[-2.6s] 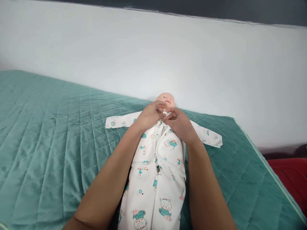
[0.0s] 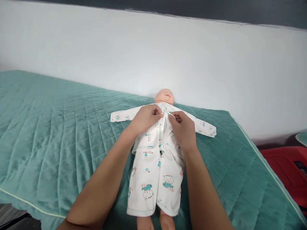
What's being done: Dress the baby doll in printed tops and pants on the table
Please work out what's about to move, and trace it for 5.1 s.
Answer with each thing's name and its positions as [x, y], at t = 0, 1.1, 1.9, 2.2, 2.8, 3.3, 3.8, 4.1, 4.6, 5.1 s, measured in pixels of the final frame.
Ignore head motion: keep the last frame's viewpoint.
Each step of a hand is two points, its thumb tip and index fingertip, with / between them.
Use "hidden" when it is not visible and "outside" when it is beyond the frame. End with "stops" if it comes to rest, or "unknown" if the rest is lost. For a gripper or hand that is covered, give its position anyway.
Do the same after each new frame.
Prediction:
left hand: [162, 115]/[161, 117] [166, 113]/[165, 115] [170, 114]/[165, 114] [167, 115]/[165, 112] [166, 115]/[164, 111] [162, 116]/[164, 113] [162, 126]/[160, 127] [161, 128]/[159, 129] [162, 125]/[156, 129] [160, 129]/[158, 130]
right hand: [170, 115]/[169, 118] [168, 117]/[167, 114] [165, 121]/[166, 116] [164, 121]/[165, 114] [161, 122]/[163, 111] [161, 122]/[163, 112] [169, 131]/[173, 133] [169, 127]/[171, 129] [165, 125]/[166, 128] [168, 124]/[168, 125]

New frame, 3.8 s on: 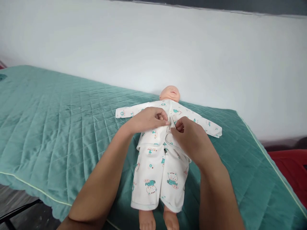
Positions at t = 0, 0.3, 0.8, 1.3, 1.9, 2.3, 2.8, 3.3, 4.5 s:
left hand: [168, 123]/[166, 124] [167, 125]/[164, 127] [168, 123]/[162, 126] [166, 127]/[163, 127] [172, 122]/[167, 124] [173, 123]/[167, 121] [166, 126]/[167, 122] [168, 124]/[164, 129] [168, 114]/[172, 110]
right hand: [175, 129]/[178, 131] [175, 125]/[177, 127] [171, 123]/[172, 126] [174, 121]/[174, 123] [169, 126]/[170, 122] [163, 129]/[164, 125] [168, 123]/[168, 123] [184, 115]/[184, 115] [171, 121]/[171, 113]

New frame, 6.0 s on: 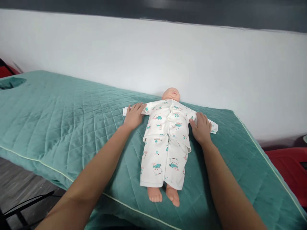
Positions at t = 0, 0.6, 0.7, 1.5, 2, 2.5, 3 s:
left hand: [141, 113]/[146, 105] [127, 111]/[130, 103] [126, 112]/[129, 104] [125, 108]/[124, 107] [122, 111]/[124, 106] [129, 132]/[133, 126] [145, 183]/[148, 181]
right hand: [191, 119]/[196, 113] [202, 128]/[210, 123] unknown

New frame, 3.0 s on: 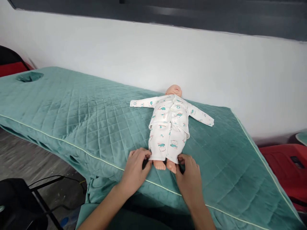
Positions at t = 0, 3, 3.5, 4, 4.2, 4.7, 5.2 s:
cream printed baby vest: hidden hidden [217, 151] [228, 151] [230, 151] stops
right hand: [176, 162]/[176, 159] [171, 180]/[170, 149] unknown

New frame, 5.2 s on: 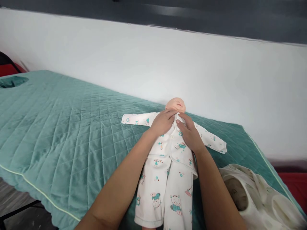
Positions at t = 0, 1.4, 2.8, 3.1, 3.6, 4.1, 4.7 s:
left hand: [174, 115]/[181, 113] [173, 115]/[179, 113] [175, 120]/[176, 124] [176, 122]/[179, 125] [177, 124]/[179, 124] [177, 124]/[178, 123] [176, 126]/[179, 126]
right hand: [177, 120]/[177, 114] [177, 120]/[175, 113] [180, 130]/[179, 123] [179, 134]/[178, 126] [179, 133]/[177, 126] [179, 133]/[175, 125] [179, 133]/[179, 127]

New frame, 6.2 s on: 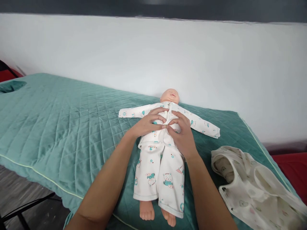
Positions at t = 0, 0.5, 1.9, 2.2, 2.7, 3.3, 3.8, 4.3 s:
white printed baby top: [166, 125] [168, 125] [167, 116] [167, 116] [168, 115] [167, 115] [167, 115] [159, 113]
left hand: [166, 127]/[167, 125] [170, 126]/[171, 128] [131, 108]/[130, 107] [151, 110]/[152, 105] [148, 109]/[153, 104] [147, 110]/[155, 106] [147, 112]/[148, 107] [145, 111]/[145, 102]
right hand: [168, 126]/[169, 126] [174, 120]/[174, 122] [198, 122]/[203, 117] [186, 119]/[186, 112] [190, 117]/[184, 109] [190, 118]/[185, 108] [189, 121]/[188, 114] [167, 110]/[164, 103]

